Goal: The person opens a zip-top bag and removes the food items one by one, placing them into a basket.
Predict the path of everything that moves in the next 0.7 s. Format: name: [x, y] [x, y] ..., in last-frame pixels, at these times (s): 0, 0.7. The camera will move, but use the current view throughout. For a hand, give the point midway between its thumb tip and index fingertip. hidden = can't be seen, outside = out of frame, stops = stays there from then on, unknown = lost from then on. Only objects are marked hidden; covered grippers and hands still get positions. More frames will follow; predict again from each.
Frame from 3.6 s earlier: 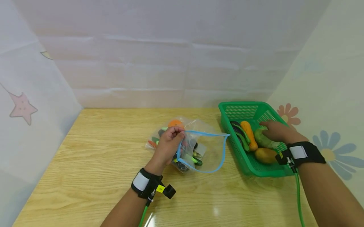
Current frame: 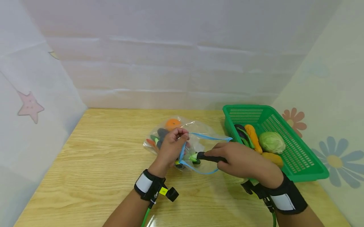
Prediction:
dark eggplant with pale stem: [215, 158] [250, 118]
right hand: [216, 159] [255, 118]

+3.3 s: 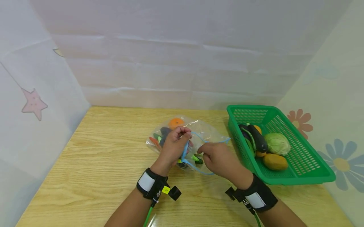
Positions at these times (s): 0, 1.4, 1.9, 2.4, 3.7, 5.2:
long purple eggplant: [166, 132] [167, 133] [166, 137] hidden [247, 143] [249, 138]
right hand: [205, 153] [189, 144] [189, 145] [196, 154] [259, 152] [253, 146]

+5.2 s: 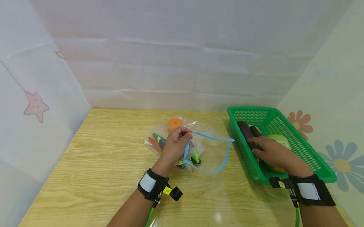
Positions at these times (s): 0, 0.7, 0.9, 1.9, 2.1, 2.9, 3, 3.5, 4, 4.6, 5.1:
dark eggplant with bright green stem: [191, 154] [191, 154] [191, 154] hidden hidden [198, 155] [200, 155] [224, 147] [258, 132] stops
right hand: [254, 147] [230, 145] [216, 150] unknown

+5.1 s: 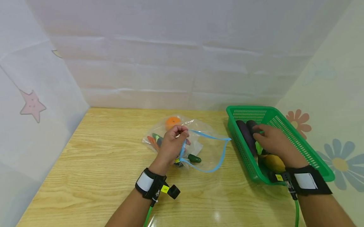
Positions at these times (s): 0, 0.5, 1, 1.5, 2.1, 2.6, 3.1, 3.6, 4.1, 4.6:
long green cucumber: [177, 149] [177, 149] [177, 149] [175, 147] [179, 146] [193, 157] [211, 151] [249, 144] [274, 127] [267, 135]
right hand: [257, 131] [217, 144] [191, 151] [183, 154] [184, 152] [198, 158] [227, 156] [270, 148] [281, 130] [273, 138]

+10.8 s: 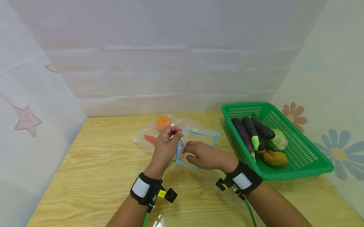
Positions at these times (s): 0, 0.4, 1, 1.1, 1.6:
orange-red carrot: [154, 141] [154, 141] [160, 141] [164, 143] [194, 160]

